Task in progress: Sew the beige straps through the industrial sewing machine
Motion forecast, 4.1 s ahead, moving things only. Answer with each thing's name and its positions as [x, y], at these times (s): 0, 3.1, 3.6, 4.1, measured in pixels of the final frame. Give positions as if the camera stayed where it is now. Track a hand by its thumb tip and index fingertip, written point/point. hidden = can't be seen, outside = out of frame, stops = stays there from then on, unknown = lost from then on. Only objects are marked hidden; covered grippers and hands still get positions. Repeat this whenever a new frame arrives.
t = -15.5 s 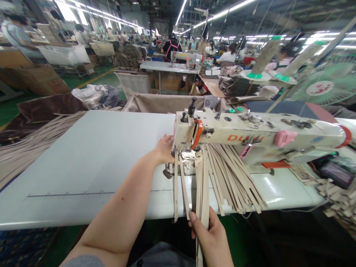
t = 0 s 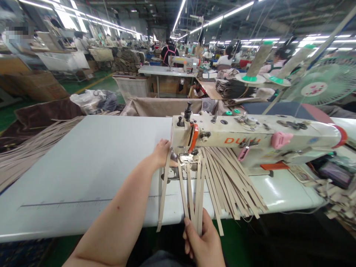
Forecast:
right hand: [185, 213]/[186, 214] [184, 209]/[188, 202] [185, 208]/[188, 202] [190, 212]/[188, 210]

